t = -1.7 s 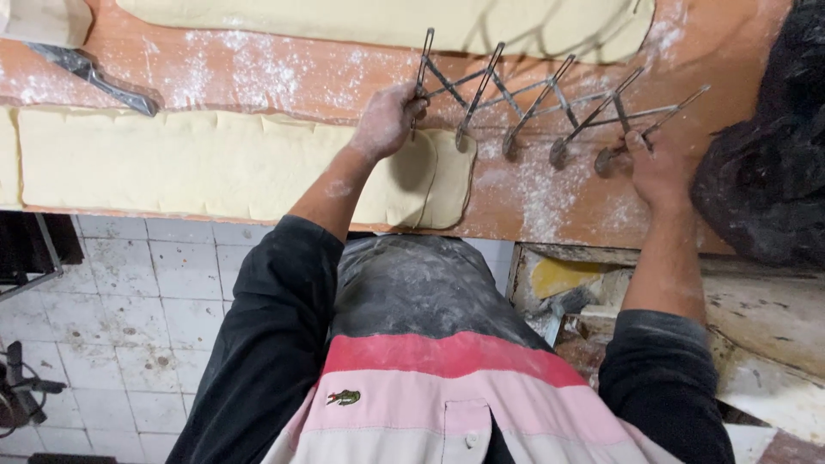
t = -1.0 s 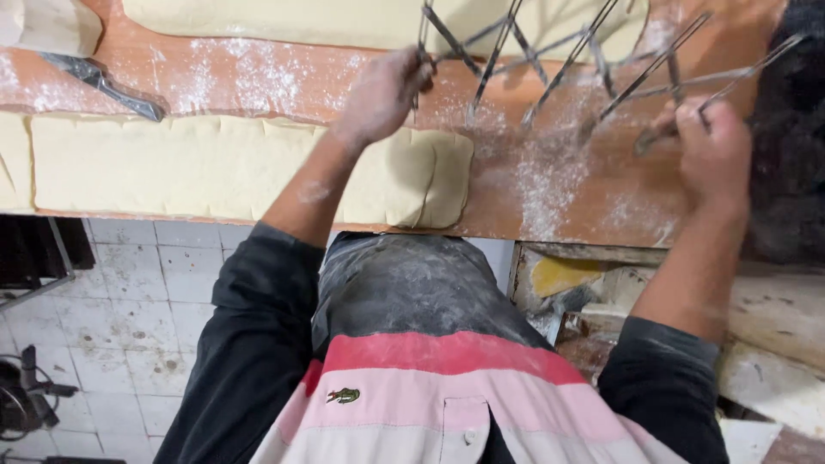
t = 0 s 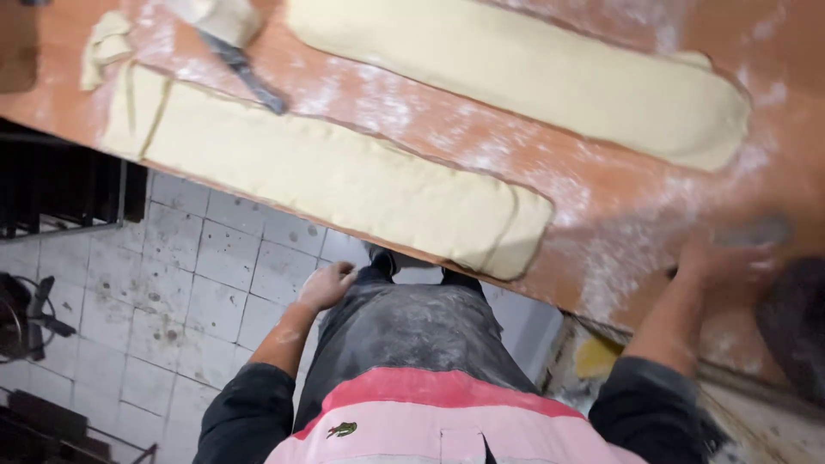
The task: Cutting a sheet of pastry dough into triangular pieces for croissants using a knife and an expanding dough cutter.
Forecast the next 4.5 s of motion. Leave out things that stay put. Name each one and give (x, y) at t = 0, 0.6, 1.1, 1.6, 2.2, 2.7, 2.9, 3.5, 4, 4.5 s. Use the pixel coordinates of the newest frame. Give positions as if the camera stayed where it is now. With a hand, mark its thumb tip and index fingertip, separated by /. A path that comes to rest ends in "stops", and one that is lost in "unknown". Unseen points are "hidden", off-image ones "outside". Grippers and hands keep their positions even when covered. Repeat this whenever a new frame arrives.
steel kitchen knife: (245, 72) (245, 72) (242, 121) (208, 200) (203, 201) (212, 225) (219, 232) (237, 312) (172, 191) (193, 202)
left hand: (356, 278)/(352, 270) (240, 309)/(243, 304) (110, 270)/(122, 259) (109, 248)/(123, 244) (150, 195)/(153, 165) (175, 205)/(192, 174) (174, 215)/(190, 189) (147, 227)/(161, 197) (106, 177)/(110, 149) (146, 192)/(166, 180)
right hand: (695, 229)/(763, 246) (293, 192)/(292, 172) (231, 153)/(242, 127) (186, 226)/(205, 226) (180, 225)/(199, 220) (193, 254)/(215, 244) (199, 260)/(219, 250) (221, 330)/(238, 331) (142, 220)/(161, 223) (163, 222)/(191, 216)

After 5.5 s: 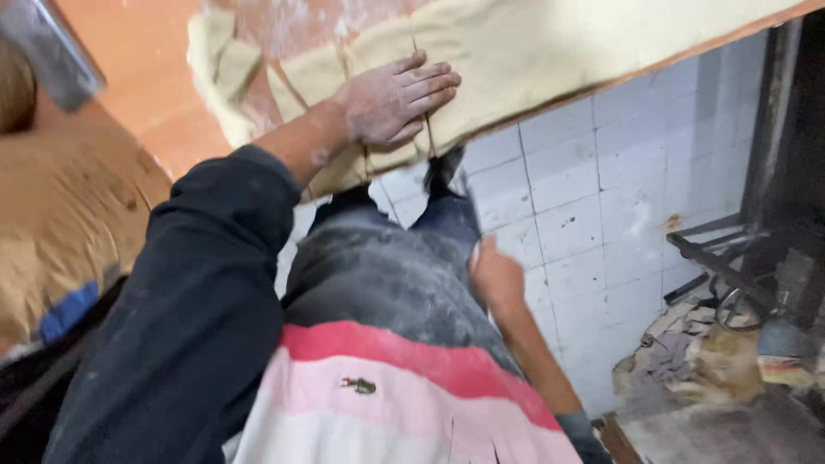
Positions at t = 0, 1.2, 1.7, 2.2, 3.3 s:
steel kitchen knife: (472, 213) (436, 14) (440, 62) (491, 176) (492, 24)
left hand: (415, 135)/(448, 92) (415, 6)/outside (434, 58)/outside (426, 85)/(436, 10) (480, 18)/outside
right hand: (470, 252)/(482, 241) (446, 53)/(459, 14) (453, 112)/(468, 78) (510, 209)/(517, 199) (492, 85)/(517, 53)

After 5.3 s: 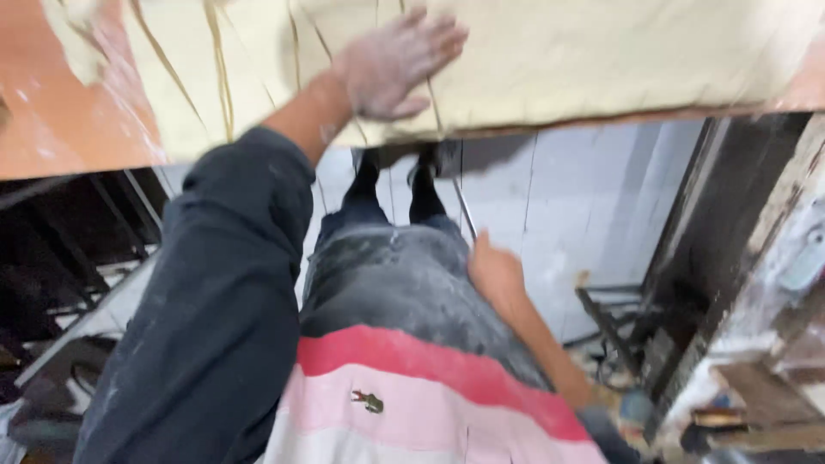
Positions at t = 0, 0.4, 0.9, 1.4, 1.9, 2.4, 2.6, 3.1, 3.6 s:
steel kitchen knife: (465, 213) (487, 81) (486, 70) (484, 255) (495, 53) (489, 71) (497, 75) (548, 87) (571, 32)
left hand: (430, 96)/(458, 36) (410, 131)/(426, 79) (479, 57)/(513, 15) (469, 61)/(514, 32) (440, 91)/(447, 45) (495, 35)/outside (485, 60)/(519, 14) (489, 87)/(498, 30) (566, 42)/(574, 26)
right hand: (473, 245)/(484, 232) (473, 133)/(491, 128) (470, 103)/(502, 83) (483, 285)/(492, 280) (500, 109)/(515, 92) (495, 125)/(513, 103) (498, 120)/(516, 96) (539, 133)/(553, 132) (552, 67)/(589, 42)

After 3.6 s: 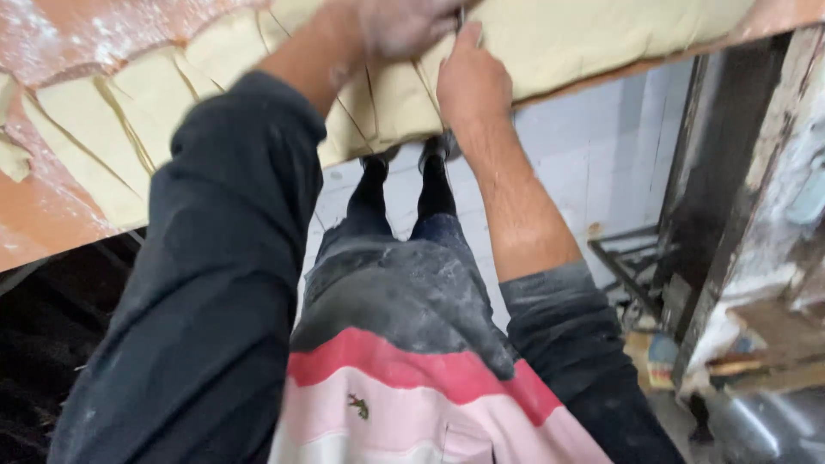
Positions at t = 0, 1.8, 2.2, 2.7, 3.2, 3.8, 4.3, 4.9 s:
steel kitchen knife: (460, 18) (445, 37) (477, 9) outside (493, 204) (443, 19) (492, 48) outside
right hand: (449, 58)/(483, 24) (472, 102)/(482, 87) (480, 71)/(495, 65) (464, 25)/(497, 2) (483, 226)/(498, 221) (436, 65)/(454, 72) (485, 84)/(501, 90) (469, 3)/outside

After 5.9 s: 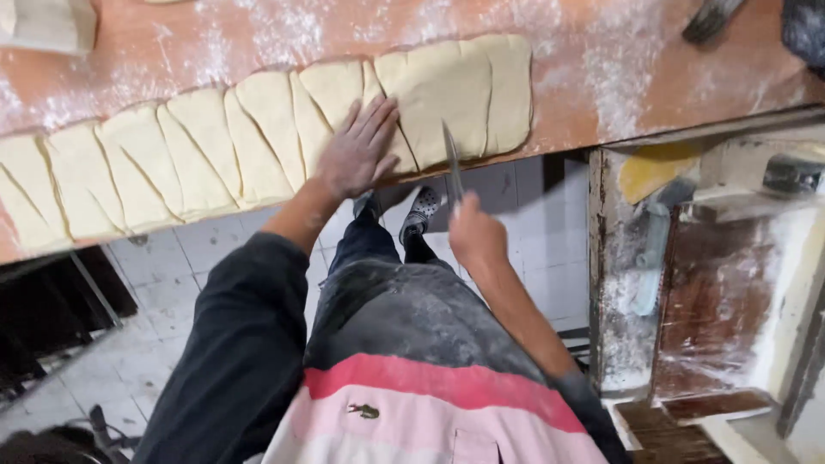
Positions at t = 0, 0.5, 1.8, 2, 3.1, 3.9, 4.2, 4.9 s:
steel kitchen knife: (455, 171) (448, 122) (457, 120) (469, 125) (506, 104) (546, 212) (519, 111) (564, 230)
left hand: (398, 166)/(400, 117) (444, 120)/(472, 86) (463, 122)/(474, 87) (469, 132)/(482, 96) (502, 95)/(520, 54) (490, 131)/(513, 101) (499, 152)/(506, 122) (513, 94)/(539, 69)
right hand: (456, 218)/(469, 212) (442, 149)/(463, 132) (470, 138)/(477, 124) (480, 156)/(485, 131) (504, 133)/(523, 114) (537, 247)/(551, 246) (530, 151)/(538, 146) (577, 249)/(581, 244)

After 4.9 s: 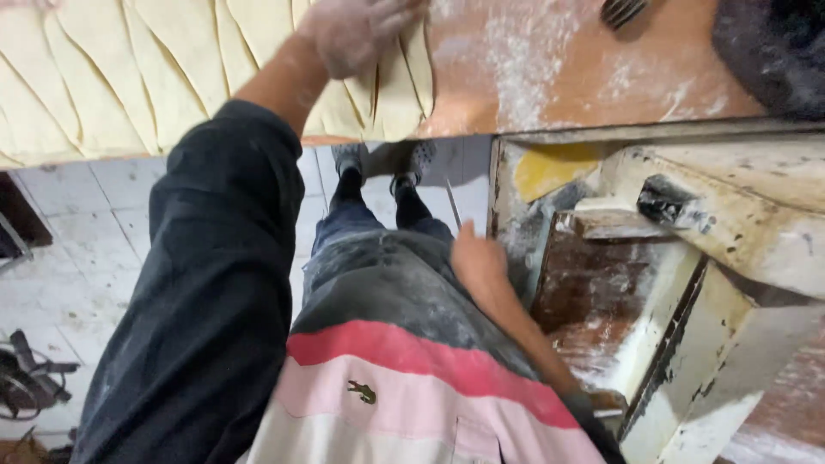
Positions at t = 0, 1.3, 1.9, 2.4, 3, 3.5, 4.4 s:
steel kitchen knife: (454, 209) outside stops
dough triangle: (396, 101) (396, 101) (352, 70) (366, 93) (394, 36) stops
dough triangle: (363, 93) (363, 93) (363, 93) (363, 93) (365, 126) (451, 99) (329, 62)
dough triangle: (339, 113) (339, 113) (339, 113) (339, 113) (339, 113) (271, 125) (314, 81)
left hand: (387, 30)/outside (285, 54)/(294, 27) (267, 49)/(272, 26) (249, 58)/(250, 39) (317, 91)/(320, 73) (235, 114)/(241, 94) (310, 131)/(315, 94)
right hand: (462, 233)/(470, 226) (364, 111)/(375, 89) (291, 91)/(308, 43) (365, 87)/(379, 61) (349, 146)/(373, 113) (432, 95)/(446, 72) (349, 76)/(319, 80)

